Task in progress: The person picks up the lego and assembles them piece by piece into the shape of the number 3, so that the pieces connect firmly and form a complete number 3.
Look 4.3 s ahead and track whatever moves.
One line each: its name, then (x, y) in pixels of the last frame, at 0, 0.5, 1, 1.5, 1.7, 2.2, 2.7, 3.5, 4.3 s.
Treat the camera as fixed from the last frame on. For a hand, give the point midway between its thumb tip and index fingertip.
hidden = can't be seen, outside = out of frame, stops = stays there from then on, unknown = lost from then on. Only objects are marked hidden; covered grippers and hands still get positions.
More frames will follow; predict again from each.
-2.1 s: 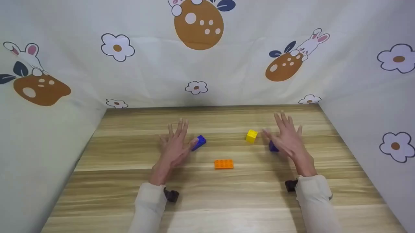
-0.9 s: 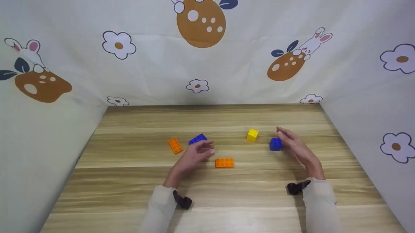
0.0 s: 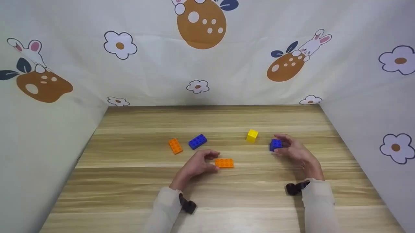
blue square lego brick: (276, 145) (273, 144) (270, 139) (264, 138) (261, 138) (251, 142) (240, 148) (232, 157) (230, 159)
right hand: (272, 145) (270, 144) (267, 140) (261, 139) (258, 140) (249, 144) (238, 149) (229, 159) (227, 163)

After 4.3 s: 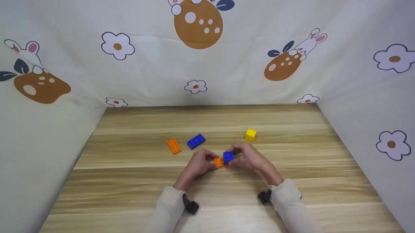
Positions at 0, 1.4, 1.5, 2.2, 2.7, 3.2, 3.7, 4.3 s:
long blue lego brick: (196, 141) (196, 141) (196, 141) (196, 141) (196, 141) (198, 142) (209, 138) (223, 149)
left hand: (216, 164) (202, 150) (195, 144) (190, 143) (189, 144) (191, 145) (201, 142) (214, 151)

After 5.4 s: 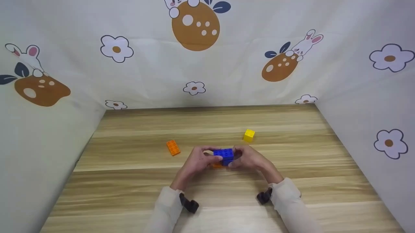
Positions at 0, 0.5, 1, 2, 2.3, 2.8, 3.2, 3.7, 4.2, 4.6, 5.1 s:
yellow square lego brick: (249, 135) (249, 135) (249, 135) (249, 135) (249, 135) (249, 135) (249, 135) (249, 135) (248, 131) (243, 129) (234, 139)
right hand: (228, 164) (228, 165) (228, 165) (233, 153) (239, 134) (252, 127) (249, 134) (247, 136) (246, 132) (241, 129) (233, 140)

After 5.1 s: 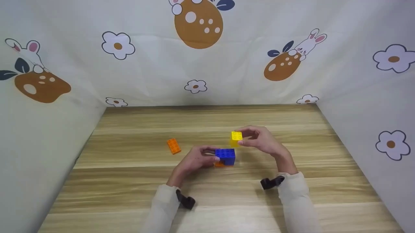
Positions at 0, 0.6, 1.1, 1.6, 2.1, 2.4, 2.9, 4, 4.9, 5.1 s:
yellow square lego brick: (236, 138) (231, 148) stops
left hand: (216, 157) (217, 156) (217, 156) (217, 156) (217, 157) (217, 156) (217, 157) (187, 140) (170, 143) (171, 145)
right hand: (234, 139) (229, 148) (230, 150) stops

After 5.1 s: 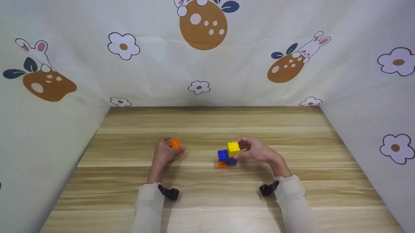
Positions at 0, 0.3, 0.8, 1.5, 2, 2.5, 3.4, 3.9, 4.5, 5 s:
flat orange lego plate: (176, 144) (176, 145) (178, 147) (176, 146) (176, 148) (182, 149) (196, 136) (205, 133) (223, 139) (227, 142)
left hand: (173, 145) (174, 148) (175, 149) (175, 147) (176, 149) (175, 152) (188, 141) (198, 137) (215, 142) (220, 145)

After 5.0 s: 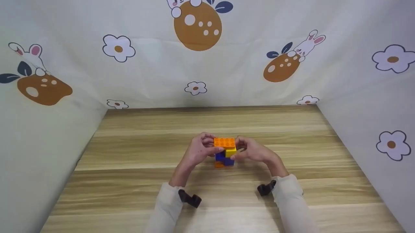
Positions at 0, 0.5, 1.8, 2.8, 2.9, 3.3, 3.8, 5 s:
flat orange lego plate: (220, 165) (219, 165) (219, 165) (220, 164) (220, 164) (219, 164) (220, 164) (225, 157)
blue square lego brick: (229, 163) (229, 163) (228, 163) (229, 162) (229, 162) (229, 162) (229, 162) (231, 151)
long blue lego brick: (221, 157) (221, 157) (221, 157) (222, 156) (222, 156) (222, 156) (222, 156) (226, 142)
yellow square lego brick: (231, 152) (231, 153) (230, 154) (230, 153) (230, 153) (230, 153) (230, 153) (232, 135)
flat orange lego plate: (224, 142) (225, 144) (225, 145) (226, 145) (226, 145) (225, 144) (225, 145) (227, 127)
right hand: (229, 155) (229, 155) (229, 155) (229, 154) (230, 155) (229, 155) (229, 154) (230, 138)

